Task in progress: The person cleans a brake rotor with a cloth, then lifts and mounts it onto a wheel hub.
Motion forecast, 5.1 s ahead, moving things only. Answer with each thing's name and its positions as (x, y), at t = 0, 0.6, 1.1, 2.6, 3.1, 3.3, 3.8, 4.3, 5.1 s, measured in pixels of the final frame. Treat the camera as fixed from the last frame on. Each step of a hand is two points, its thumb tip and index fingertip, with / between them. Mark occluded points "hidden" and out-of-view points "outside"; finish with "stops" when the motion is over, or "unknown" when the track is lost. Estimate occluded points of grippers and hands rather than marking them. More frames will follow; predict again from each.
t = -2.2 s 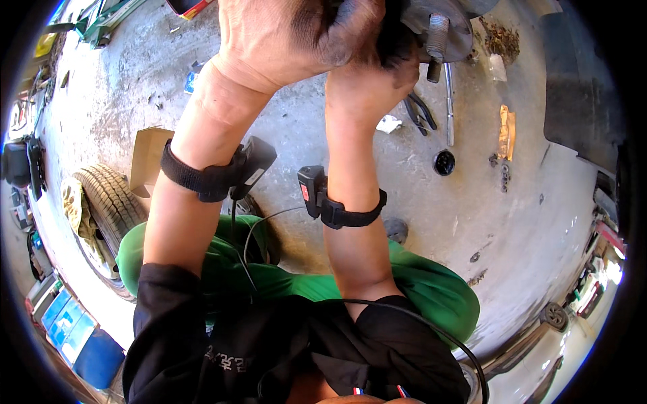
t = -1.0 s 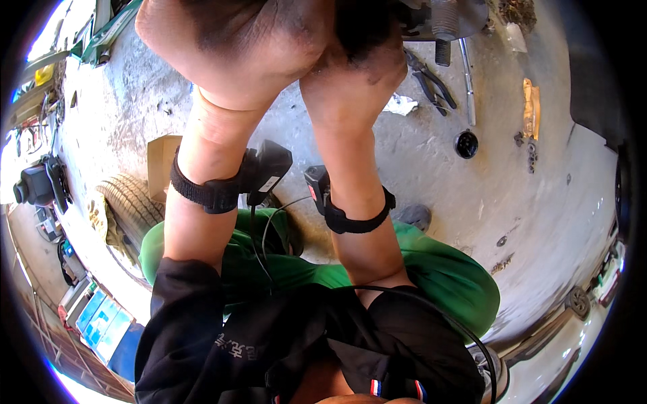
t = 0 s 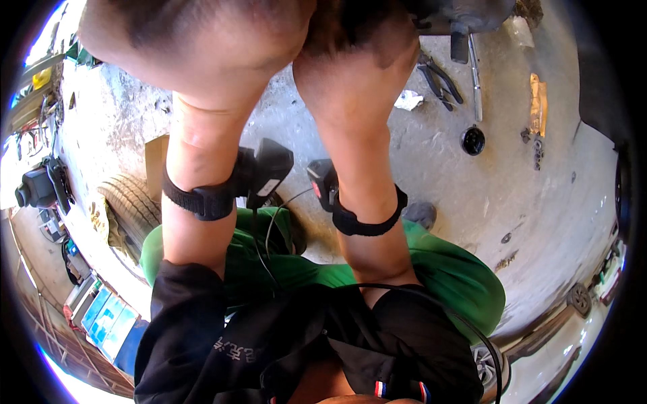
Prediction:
brake rotor and studded hub assembly: (455, 12) (387, 17) (375, 24) outside outside outside (356, 6) outside outside
left hand: outside outside outside (287, 53)/(288, 49) outside outside outside outside outside
right hand: outside (445, 84)/(457, 67) unknown

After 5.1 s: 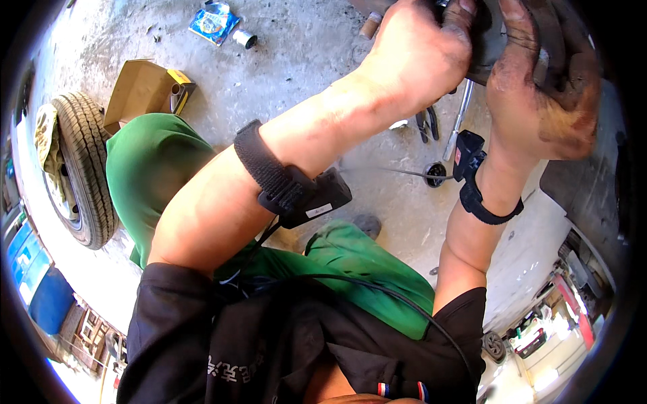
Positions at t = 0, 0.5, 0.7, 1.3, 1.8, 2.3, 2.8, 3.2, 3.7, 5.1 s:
brake rotor and studded hub assembly: (483, 35) (485, 36) (478, 43) (460, 36) (451, 26) (451, 23) (443, 24) (456, 31) (463, 35) (458, 43)
left hand: outside/(453, 22) outside/(445, 17) (431, 21)/(391, 19) outside (406, 0)/outside outside outside (418, 3)/outside outside (403, 13)/outside
right hand: (513, 11)/(556, 19) (516, 7)/(558, 16) (516, 3)/(558, 16) (511, 3)/(561, 19) (488, 16)/(553, 13) (482, 36)/(524, 31) (479, 26)/(534, 35) (473, 31)/(541, 45) (485, 35)/(530, 51) (483, 29)/(542, 51)

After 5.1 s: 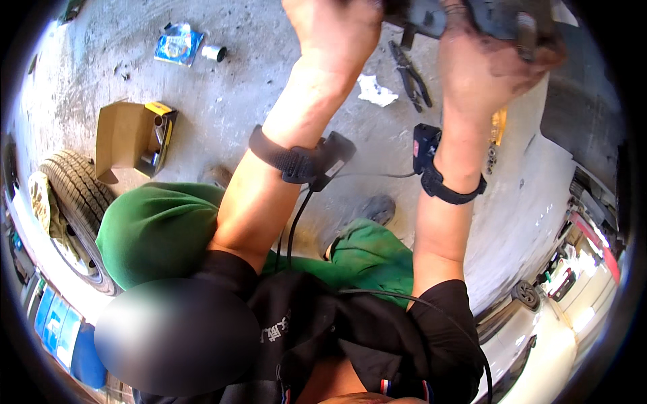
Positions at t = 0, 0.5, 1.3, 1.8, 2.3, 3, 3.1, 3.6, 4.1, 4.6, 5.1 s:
brake rotor and studded hub assembly: (445, 15) (438, 4) (434, 8) outside outside stops
large flat metal washer: (456, 235) (456, 235) (456, 235) (456, 235) (456, 235) (453, 237) (454, 238) (455, 237) (460, 233) (470, 157) (452, 65)
left hand: outside outside outside outside outside (287, 17)/(286, 4) (288, 19)/(287, 5) (288, 25)/(286, 11) (315, 46)/(309, 32) (437, 131)/(429, 120) (426, 62)/(418, 60)
right hand: outside/(533, 14) outside (449, 14)/(541, 15) (494, 181)/(501, 184) (441, 236)/(444, 244) (441, 235)/(449, 236) (442, 236)/(449, 236) (441, 236)/(451, 235) (450, 232)/(456, 230) (460, 150)/(459, 146) (450, 99)/(442, 84)

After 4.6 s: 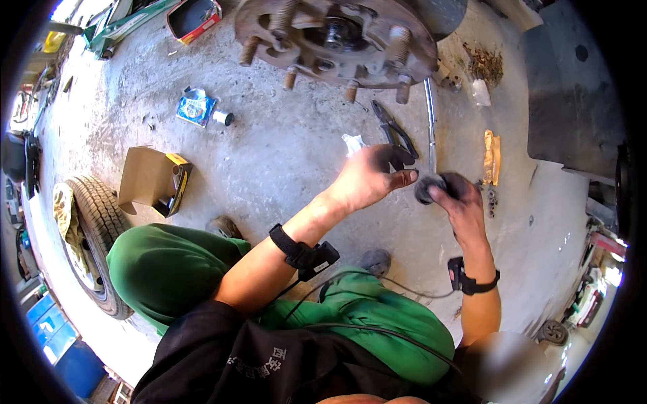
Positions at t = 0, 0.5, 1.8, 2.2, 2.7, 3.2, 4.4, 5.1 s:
large flat metal washer: (430, 189) (371, 102) (364, 52) (362, 61) (365, 49) (357, 63) hidden hidden
left hand: (409, 174)/(402, 165) (359, 107)/(355, 107) (357, 61)/(373, 70) (347, 60)/(361, 79) (347, 52)/(347, 61) (348, 65)/(361, 93) (351, 147)/(357, 146) (354, 150)/(359, 148)
right hand: (438, 190)/(439, 186) (381, 133)/(378, 123) (380, 56)/(397, 70) (377, 53)/(394, 63) (364, 44)/(381, 54) (370, 62)/(387, 55) (428, 195)/(435, 187) (432, 196)/(439, 188)

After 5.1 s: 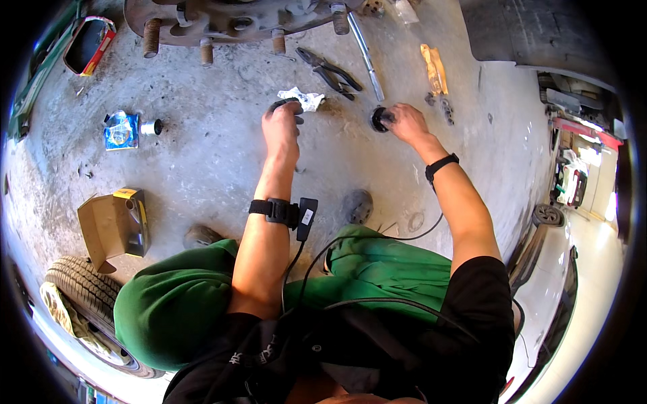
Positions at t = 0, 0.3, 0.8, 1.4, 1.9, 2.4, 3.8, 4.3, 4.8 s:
greasy spindle nut: hidden hidden (390, 94) (275, 4) (285, 3) outside outside outside (265, 14)
left hand: (294, 105)/(298, 101) (295, 104)/(299, 101) (296, 107)/(301, 104) (309, 102)/(315, 104) (293, 100)/(299, 104) (287, 97)/(292, 97) (266, 87)/(274, 83) (257, 86)/(266, 82) (241, 85)/(239, 93)
right hand: (385, 122)/(389, 113) (382, 120)/(386, 115) (392, 97)/(392, 96) (283, 11)/outside (280, 13)/(293, 4) (285, 4)/(302, 1) (259, 8)/(284, 4) (264, 14)/(281, 10) (269, 4)/(271, 7)

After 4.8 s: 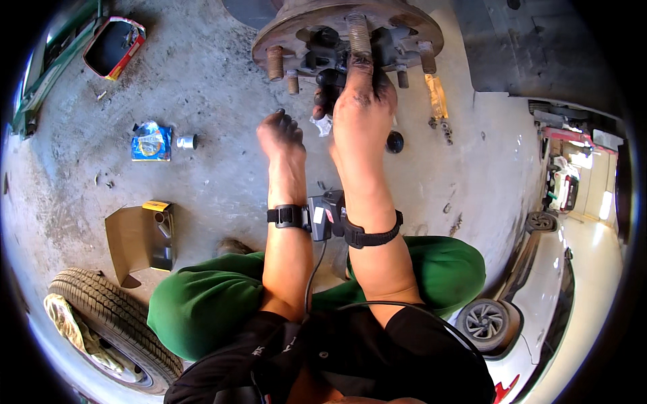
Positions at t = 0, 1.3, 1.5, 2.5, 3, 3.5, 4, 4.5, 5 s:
greasy spindle nut: (342, 59) (313, 39) (323, 39) (328, 45) (329, 35) (326, 41) (332, 51) stops
left hand: (275, 108)/(275, 116) (106, 52)/(123, 39) (115, 49)/(131, 38) (119, 63)/(120, 42) (116, 45)/(133, 35) (140, 38)/(152, 32) (151, 34)/(154, 30) (160, 37)/(163, 32) (153, 46)/(162, 32)
right hand: (350, 53)/(343, 52) (300, 61)/(329, 44) (311, 59)/(354, 44) (309, 59)/(363, 49) (321, 49)/(343, 46) (318, 55)/(337, 46) (310, 61)/(358, 44) (328, 56)/(347, 44) (314, 60)/(336, 50)

